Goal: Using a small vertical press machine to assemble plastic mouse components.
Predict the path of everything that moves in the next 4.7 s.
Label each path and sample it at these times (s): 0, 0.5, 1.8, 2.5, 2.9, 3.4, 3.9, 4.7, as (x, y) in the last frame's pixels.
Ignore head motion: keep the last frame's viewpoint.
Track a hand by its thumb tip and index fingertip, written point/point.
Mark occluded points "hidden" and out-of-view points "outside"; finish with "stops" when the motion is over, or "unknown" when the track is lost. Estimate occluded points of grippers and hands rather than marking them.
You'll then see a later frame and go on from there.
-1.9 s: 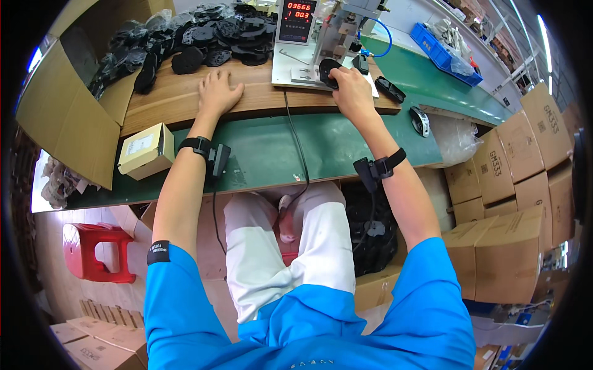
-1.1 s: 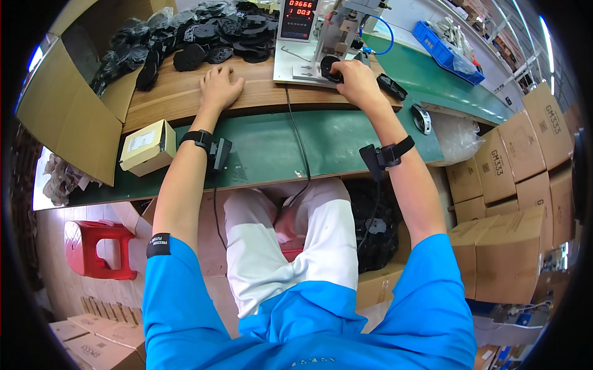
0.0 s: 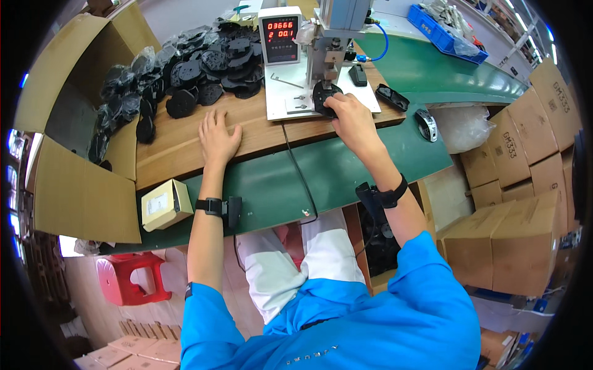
black plastic mouse base plate: (326, 99) (330, 100) (325, 98) (326, 98) (324, 99) (391, 194) (393, 231) hidden
black plastic mouse base plate: (181, 104) (185, 103) (262, 147) (254, 150) (257, 141) (325, 101) (330, 97) (334, 99)
left hand: (236, 126)/(223, 111) (211, 106)/(196, 86) (255, 168)/(260, 148) (248, 170)/(249, 151) (257, 154)/(255, 134) (317, 122)/(331, 112) (321, 116)/(336, 104) (326, 115)/(336, 103)
right hand: (339, 118)/(331, 107) (341, 114)/(333, 109) (334, 117)/(325, 103) (335, 116)/(326, 103) (333, 113)/(326, 100) (393, 200)/(397, 193) (399, 236)/(401, 229) (351, 128)/(348, 101)

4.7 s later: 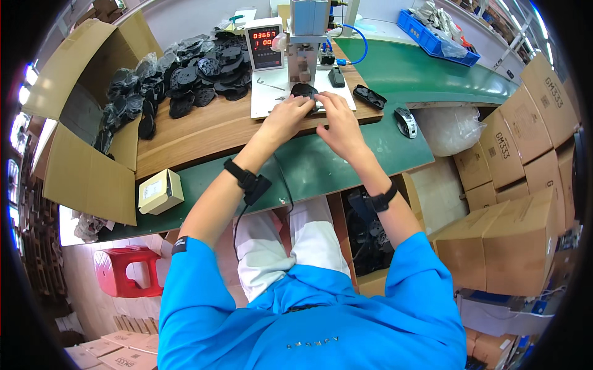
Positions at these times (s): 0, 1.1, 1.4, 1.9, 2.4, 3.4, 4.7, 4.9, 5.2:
black plastic mouse base plate: (305, 97) (300, 100) (299, 99) (301, 99) (300, 100) (356, 219) hidden hidden hidden
black plastic mouse base plate: (204, 96) (203, 102) (209, 115) (216, 129) (227, 128) (300, 100) (304, 97) (298, 97) (288, 121)
black plastic mouse base plate: (181, 107) (181, 107) (179, 118) stops
left hand: (301, 113)/(310, 102) (215, 118)/(206, 102) (217, 129)/(213, 115) (222, 137)/(216, 125) (234, 156)/(233, 134) (292, 118)/(303, 107) (281, 126)/(285, 97) (224, 126)/(218, 103) (183, 129)/(172, 111)
right hand: (322, 123)/(318, 99) (312, 113)/(308, 107) (313, 113)/(309, 107) (313, 113)/(308, 104) (312, 112)/(308, 106) (361, 225)/(361, 222) (310, 111)/(306, 105) (306, 111)/(302, 106) (297, 132)/(293, 122)

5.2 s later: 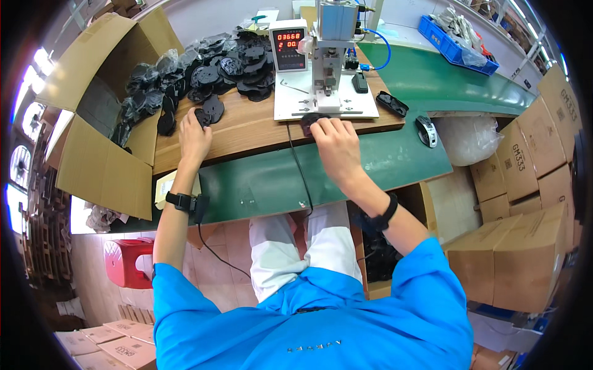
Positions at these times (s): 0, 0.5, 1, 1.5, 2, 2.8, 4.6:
black plastic mouse base plate: (315, 125) (326, 116) (331, 124) (329, 123) (332, 100) (328, 102) (327, 101)
left hand: (205, 125)/(194, 107) (210, 137)/(196, 115) (217, 138)/(203, 111) stops
right hand: (322, 136)/(319, 125) (333, 132)/(327, 118) (339, 141)/(332, 126) (337, 142)/(330, 126) (338, 115)/(330, 103) stops

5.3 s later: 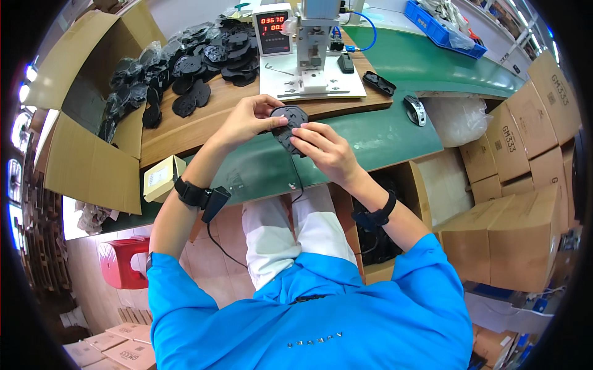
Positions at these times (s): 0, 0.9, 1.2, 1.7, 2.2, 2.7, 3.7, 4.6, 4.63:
black plastic mouse base plate: (290, 128) (292, 152) (308, 166) (353, 181) (384, 218) hidden hidden hidden hidden
black plastic mouse base plate: (183, 105) (183, 105) (183, 105) (185, 103) (185, 119) (239, 127) (314, 81) stops
black plastic mouse base plate: (200, 93) (200, 93) (200, 93) (200, 93) (200, 93) (200, 93) (234, 121) (234, 127) (234, 126)
left hand: (283, 117)/(281, 107) (272, 68)/(272, 65) (268, 62)/(266, 57) (202, 108)/(199, 93) (200, 124)/(198, 111) (231, 112)/(229, 101) (232, 130)/(239, 119) (233, 149)/(240, 130) (233, 149)/(240, 130)
right hand: (307, 149)/(297, 139) (311, 168)/(299, 158) (328, 183)/(315, 170) (356, 177)/(360, 163) (385, 229)/(393, 220) (256, 170)/(247, 142) (325, 98)/(313, 85) (332, 96)/(319, 82) (331, 96)/(319, 82)

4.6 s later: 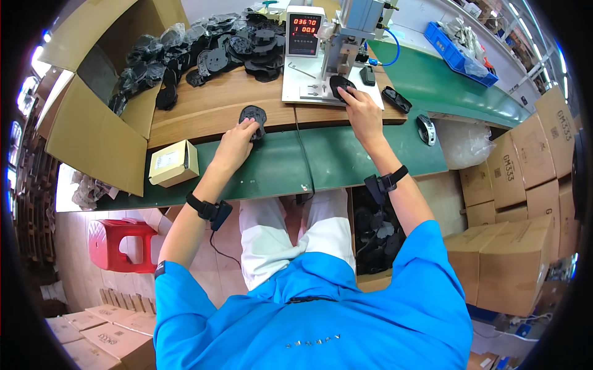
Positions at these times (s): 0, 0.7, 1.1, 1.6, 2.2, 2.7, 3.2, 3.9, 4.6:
black plastic mouse base plate: (343, 89) (336, 91) (337, 92) (338, 89) (340, 89) (341, 91) (339, 91) (350, 88) (390, 236)
black plastic mouse base plate: (252, 121) (254, 124) (253, 123) (255, 123) (255, 123) (257, 123) (259, 121) (308, 97) (349, 87)
left hand: (247, 144)/(257, 126) (248, 141)/(256, 124) (250, 143)/(258, 125) (249, 143)/(255, 124) (255, 142)/(265, 122) (254, 136)/(259, 129) (256, 133)/(262, 124) (297, 115)/(312, 102) (336, 104)/(351, 93)
right hand: (350, 106)/(341, 90) (346, 104)/(338, 92) (345, 104)/(339, 97) (343, 103)/(338, 97) (344, 104)/(334, 94) (344, 106)/(337, 101) (342, 104)/(335, 100) (357, 105)/(350, 93) (391, 240)/(394, 235)

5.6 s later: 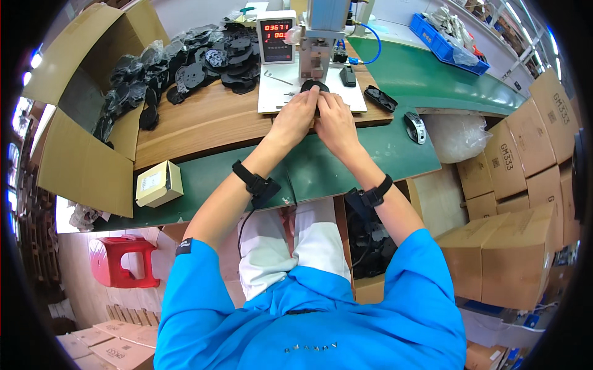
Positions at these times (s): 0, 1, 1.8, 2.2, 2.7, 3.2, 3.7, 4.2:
black plastic mouse base plate: (314, 95) (315, 98) (310, 97) (312, 96) (314, 96) (323, 101) (385, 221) (381, 234)
black plastic mouse base plate: (176, 95) (176, 95) (176, 95) (158, 89) (230, 96) (288, 99) (314, 92) (317, 94)
black plastic mouse base plate: (191, 76) (193, 73) (182, 95) stops
left hand: (309, 114)/(314, 88) (206, 75)/(193, 62) (186, 93)/(179, 78) (191, 93)/(179, 78) (225, 102)/(233, 90) (277, 122)/(292, 105) (308, 111)/(324, 96) (307, 113)/(325, 99)
right hand: (322, 116)/(318, 99) (324, 118)/(318, 106) (317, 116)/(312, 101) (320, 115)/(315, 100) (322, 112)/(315, 101) (332, 120)/(325, 105) (389, 227)/(393, 217) (385, 236)/(391, 227)

